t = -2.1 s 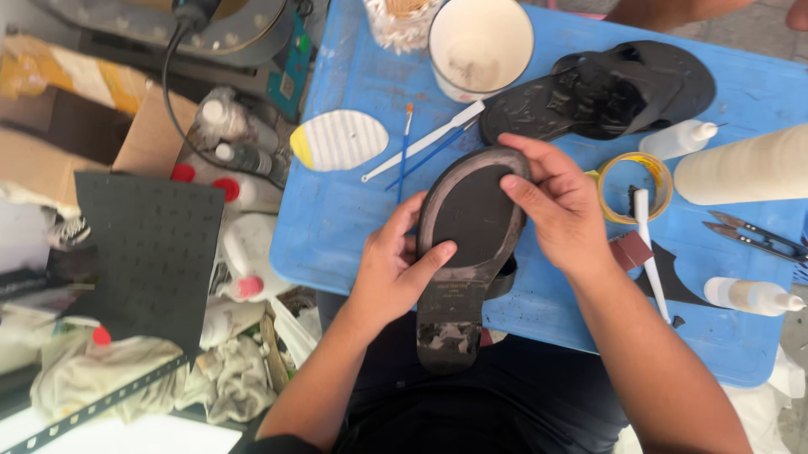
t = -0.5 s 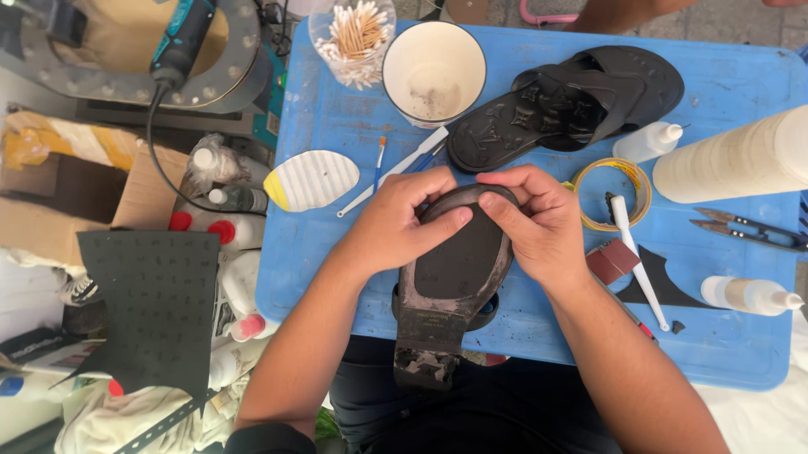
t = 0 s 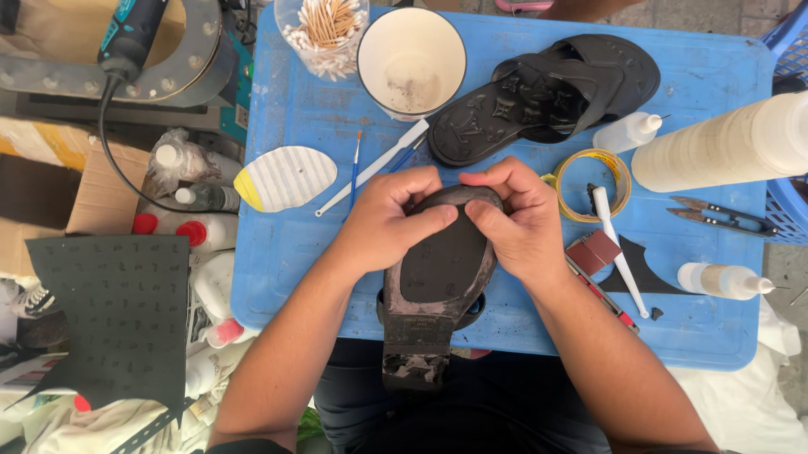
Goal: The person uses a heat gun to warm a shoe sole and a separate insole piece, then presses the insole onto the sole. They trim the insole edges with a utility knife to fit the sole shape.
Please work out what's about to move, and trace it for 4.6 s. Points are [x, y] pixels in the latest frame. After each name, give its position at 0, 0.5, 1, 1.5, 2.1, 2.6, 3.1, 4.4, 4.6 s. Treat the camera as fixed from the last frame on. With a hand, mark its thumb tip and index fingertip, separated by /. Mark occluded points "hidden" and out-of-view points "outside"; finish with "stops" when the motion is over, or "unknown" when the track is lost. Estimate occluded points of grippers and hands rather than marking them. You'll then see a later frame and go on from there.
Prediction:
left hand: [451, 216]/[426, 217] [449, 208]/[432, 216] [450, 210]/[435, 219] [455, 197]/[435, 199] [425, 227]/[423, 203] [431, 251]/[406, 198] [443, 219]/[429, 163] [464, 192]/[469, 165] [461, 185]/[469, 162]
right hand: [469, 203]/[468, 180] [495, 215]/[468, 184] [472, 209]/[463, 208] [472, 192]/[464, 189] [481, 185]/[468, 186] [457, 215]/[452, 167] [455, 236]/[451, 163] [645, 252]/[649, 246] [617, 237]/[641, 227]

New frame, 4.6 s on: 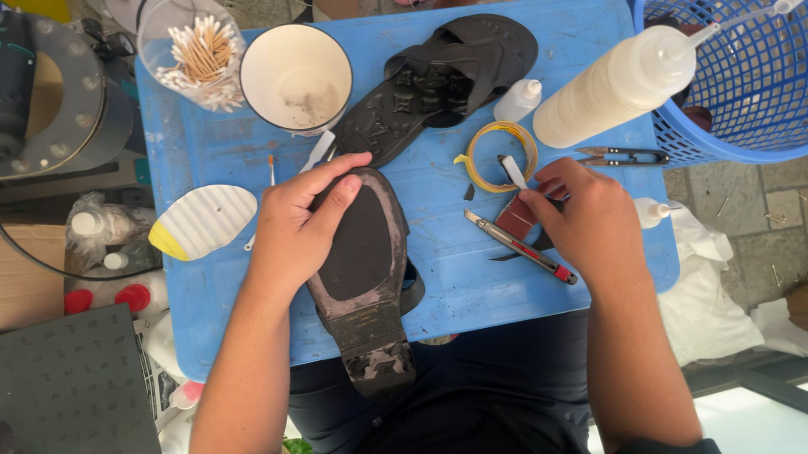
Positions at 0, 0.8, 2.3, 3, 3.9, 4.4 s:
black sandal with worn sole and rubber patch: [361, 280] [364, 287] [368, 293] stops
white toothbrush with black bristles: [530, 199] [435, 278] [393, 241] [407, 250] [391, 222] [387, 217]
left hand: [357, 181]/[361, 157] [322, 219]/[306, 184] [343, 244]/[326, 207] [345, 240]/[327, 202] [351, 241]/[324, 197] [354, 244]/[327, 196]
right hand: [524, 197]/[541, 182] [408, 281]/[410, 252] [367, 244]/[374, 230] [379, 248]/[386, 234] [359, 225]/[370, 215] [353, 219]/[360, 207]

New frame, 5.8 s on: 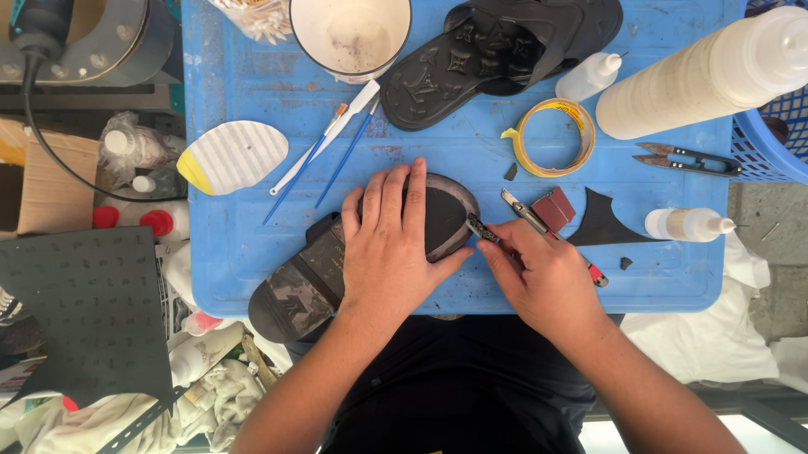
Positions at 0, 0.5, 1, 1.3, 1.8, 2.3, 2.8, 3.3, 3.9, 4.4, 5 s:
black sandal with worn sole and rubber patch: [360, 255] [360, 254] [358, 253] [359, 251] [358, 252] [349, 239] [352, 240] [350, 236] [349, 237] [349, 239] [360, 255]
white toothbrush with black bristles: [508, 253] [508, 248] [504, 240] [506, 243] [497, 230] [512, 266] [502, 243] [506, 248] [499, 244] [510, 263] [497, 265]
left hand: [466, 255]/[415, 162] [468, 254]/[420, 166] [467, 256]/[421, 167] [467, 255]/[421, 166] [467, 257]/[423, 165] [448, 278]/[425, 169] [452, 282]/[427, 172] [452, 282]/[427, 172] [450, 286]/[428, 174] [451, 281]/[425, 171] [459, 273]/[429, 176]
right hand: [483, 246]/[497, 234] [481, 240]/[496, 232] [476, 231]/[490, 223] [481, 237]/[494, 230] [472, 225]/[485, 215] [487, 263]/[499, 251] [476, 237]/[488, 227] [481, 245]/[494, 235] [474, 240]/[486, 232] [484, 254]/[500, 247] [472, 250]/[490, 252]

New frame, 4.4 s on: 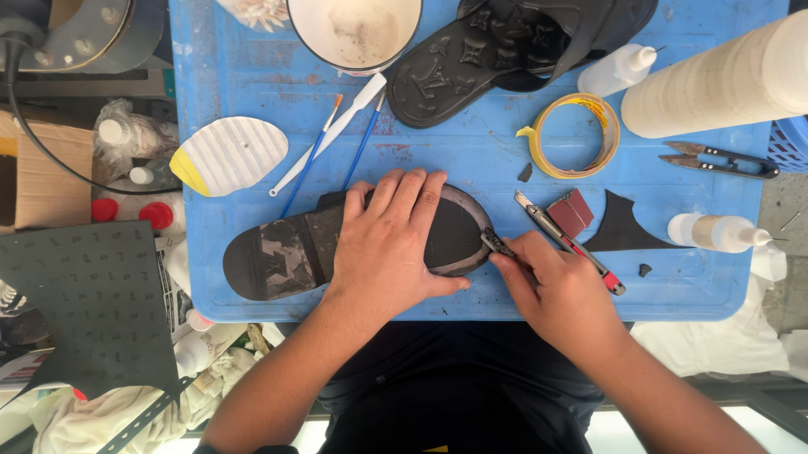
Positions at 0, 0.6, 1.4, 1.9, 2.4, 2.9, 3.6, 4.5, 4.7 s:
black sandal with worn sole and rubber patch: [356, 245] [367, 261] [368, 263] [366, 263] [378, 247] [372, 249] [373, 248] [376, 254] [377, 255]
white toothbrush with black bristles: [525, 271] [511, 272] [514, 272] [517, 261] [530, 293] [521, 286] [494, 256] [481, 251] [456, 242]
left hand: [462, 288]/[436, 173] [470, 279]/[440, 178] [472, 279]/[441, 179] [473, 284]/[439, 175] [449, 330]/[452, 201] [448, 331]/[448, 205] [447, 334]/[448, 205] [351, 304]/[371, 207] [355, 301]/[372, 209]
right hand: [497, 261]/[515, 254] [484, 255]/[503, 258] [485, 259]/[506, 269] [488, 249]/[510, 252] [502, 288]/[514, 275] [491, 279]/[504, 272] [470, 258]/[481, 245] [453, 253]/[459, 234] [429, 247]/[433, 230]

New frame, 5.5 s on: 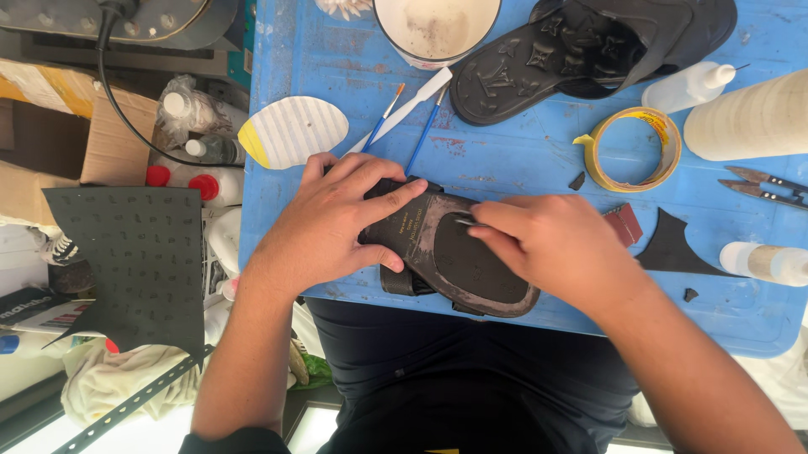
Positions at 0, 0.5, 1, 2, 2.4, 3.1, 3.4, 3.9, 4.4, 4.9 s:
black sandal with worn sole and rubber patch: [423, 237] [418, 235] [419, 234] [402, 239] [414, 226] [424, 239] [435, 245] stops
white toothbrush with black bristles: [501, 235] [543, 253] [534, 245] [549, 242] [514, 269] [468, 276] [480, 284] [478, 286] [466, 268] [464, 268]
left hand: [396, 278]/[423, 191] [396, 272]/[418, 184] [397, 271]/[418, 184] [344, 285]/[325, 196] [409, 281]/[382, 182] [447, 278]/[414, 190] [458, 291]/[414, 211] [454, 293]/[415, 213] stops
right hand: [477, 237]/[482, 223] [517, 255]/[526, 241] [510, 244]/[519, 233] [504, 245]/[532, 208] [491, 270]/[495, 245] [445, 270]/[455, 253] [460, 283]/[469, 264] [456, 282]/[464, 269] [445, 266]/[455, 253] [443, 266]/[454, 255]

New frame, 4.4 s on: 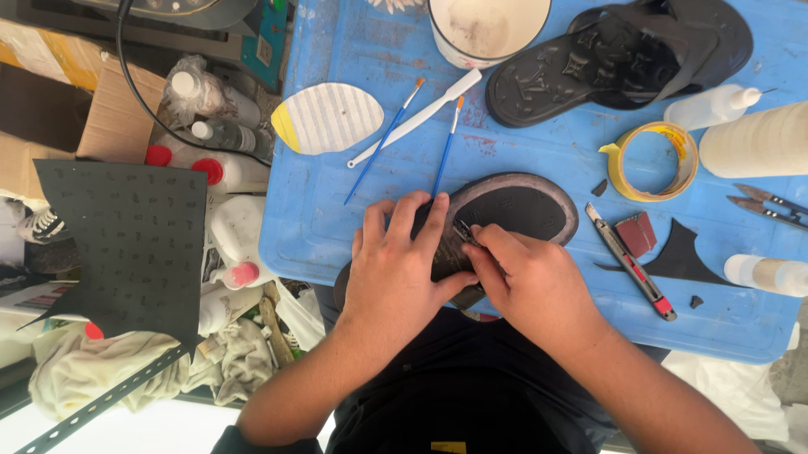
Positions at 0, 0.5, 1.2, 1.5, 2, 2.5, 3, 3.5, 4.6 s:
black sandal with worn sole and rubber patch: [457, 237] [459, 234] [462, 243] [458, 242] [461, 239] [467, 236] [471, 230] [472, 253] [506, 234]
white toothbrush with black bristles: [490, 259] [488, 259] [510, 289] [495, 266] [503, 269] [509, 279] [594, 257] [579, 260] [587, 252]
left hand: [471, 286]/[443, 202] [468, 283]/[444, 201] [467, 287]/[444, 204] [466, 287]/[446, 204] [470, 285]/[447, 204] [470, 278]/[447, 197] [507, 259]/[502, 158] [487, 181]/[469, 171] [480, 189]/[435, 181]
right hand: [469, 256]/[479, 244] [467, 255]/[478, 245] [484, 284]/[493, 267] [472, 263]/[479, 251] [479, 266]/[487, 253] [483, 270]/[489, 254] [574, 226]/[578, 216] [535, 246]/[565, 240] [529, 227]/[568, 233]

